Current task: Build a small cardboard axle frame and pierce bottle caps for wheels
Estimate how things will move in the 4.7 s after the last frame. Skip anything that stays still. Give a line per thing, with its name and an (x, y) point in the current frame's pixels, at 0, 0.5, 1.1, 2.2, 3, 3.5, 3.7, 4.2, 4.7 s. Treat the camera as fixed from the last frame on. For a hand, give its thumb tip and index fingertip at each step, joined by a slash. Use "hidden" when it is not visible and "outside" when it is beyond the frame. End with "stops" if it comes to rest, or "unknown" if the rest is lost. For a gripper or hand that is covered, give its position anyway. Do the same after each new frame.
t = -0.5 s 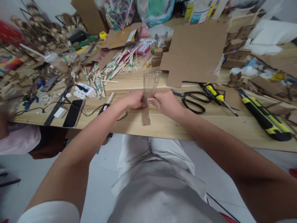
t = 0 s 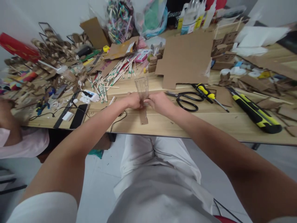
small cardboard strip: (143, 113) (144, 113) (145, 115) (147, 116) stops
clear plastic ruler: (142, 91) (143, 90) (145, 98) (164, 107) (176, 88) (146, 83) (137, 97) (136, 95) (138, 92)
left hand: (140, 106)/(141, 105) (137, 105)/(143, 102) (137, 106)/(142, 104) (138, 107)/(145, 105) (139, 107)/(144, 108) (139, 117)/(147, 112) (139, 116)/(146, 112) (137, 109)/(145, 108) (139, 110)/(142, 109)
right hand: (142, 100)/(144, 105) (143, 100)/(141, 103) (144, 104)/(142, 106) (148, 105)/(144, 109) (159, 101)/(156, 103) (156, 99)/(154, 102) (148, 107)/(146, 104) (147, 105)/(144, 106) (145, 106)/(144, 106)

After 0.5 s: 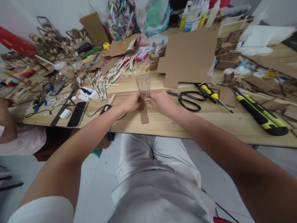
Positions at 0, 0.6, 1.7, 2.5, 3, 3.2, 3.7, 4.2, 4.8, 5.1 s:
small cardboard strip: (144, 113) (146, 114) (148, 116) (147, 116) (149, 117) (149, 118) (148, 116) (147, 117) (151, 117) (153, 120)
clear plastic ruler: (144, 89) (147, 97) (172, 110) (186, 88) (149, 82) (139, 97) (138, 95) (139, 92) (138, 95) (137, 97)
left hand: (138, 104)/(144, 101) (138, 105)/(143, 102) (139, 106)/(146, 104) (140, 106)/(145, 107) (140, 116)/(148, 111) (139, 115)/(147, 111) (137, 108)/(145, 107) (140, 109)/(142, 108) (140, 111)/(140, 110) (142, 113)/(141, 112)
right hand: (144, 98)/(142, 102) (144, 102)/(143, 105) (149, 104)/(144, 109) (161, 100)/(158, 102) (158, 98)/(155, 101) (149, 106)/(147, 104) (148, 104)/(145, 105) (146, 105)/(145, 105) (147, 110)/(145, 108) (148, 112)/(146, 111)

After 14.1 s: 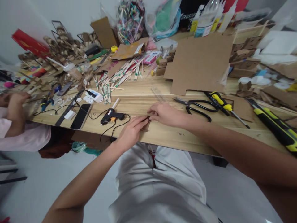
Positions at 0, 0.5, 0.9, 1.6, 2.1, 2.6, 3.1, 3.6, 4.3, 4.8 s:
small cardboard strip: (147, 124) (146, 124) (146, 126) (147, 130) (153, 97) (149, 89) (152, 89) (156, 94) stops
black scissors: (193, 106) (193, 106) (193, 106) (193, 106) (193, 106) (193, 106) (179, 86) (172, 92) (173, 91) (172, 95)
left hand: (137, 125)/(150, 121) (135, 128)/(148, 123) (136, 129)/(149, 125) (137, 133)/(151, 128) (154, 100)/(150, 94) (156, 85)/(151, 88) (155, 86)/(152, 88) (158, 91)/(156, 92) (159, 92)/(155, 94) (161, 93)/(158, 94)
right hand: (149, 118)/(145, 116) (149, 121)/(145, 118) (149, 123)/(148, 124) (147, 130)/(146, 126) (155, 93)/(154, 95) (195, 104)/(205, 100) (183, 97)/(184, 96) (170, 105)/(176, 100) (170, 101)/(177, 100) (170, 101)/(177, 102)

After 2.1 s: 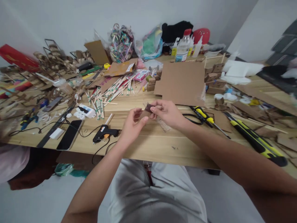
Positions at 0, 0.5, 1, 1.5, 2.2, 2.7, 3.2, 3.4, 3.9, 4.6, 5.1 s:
small cardboard strip: (146, 113) (142, 106) (145, 106) (149, 110) (149, 111) (149, 111) (151, 111) (156, 117) (152, 117) (149, 126) (150, 127)
black scissors: (188, 118) (188, 118) (172, 108) (164, 114) (165, 113) (165, 115) (182, 119) hidden hidden hidden hidden
left hand: (147, 116)/(142, 110) (148, 103)/(143, 105) (148, 104)/(145, 105) (150, 108)/(148, 108) (152, 109)/(148, 111) (153, 109)/(150, 110) (157, 107)/(152, 109) (161, 110)/(156, 114) (147, 103)/(147, 110) (141, 130)/(145, 123) (141, 129)/(145, 123)
right hand: (148, 109)/(147, 111) (183, 117)/(192, 115) (172, 112)/(173, 112) (162, 119)/(167, 115) (161, 116)/(167, 115) (161, 116)/(167, 116) (183, 116)/(185, 121) (160, 119)/(154, 111) (158, 120)/(158, 114) (154, 127)/(151, 124) (155, 129)/(154, 126)

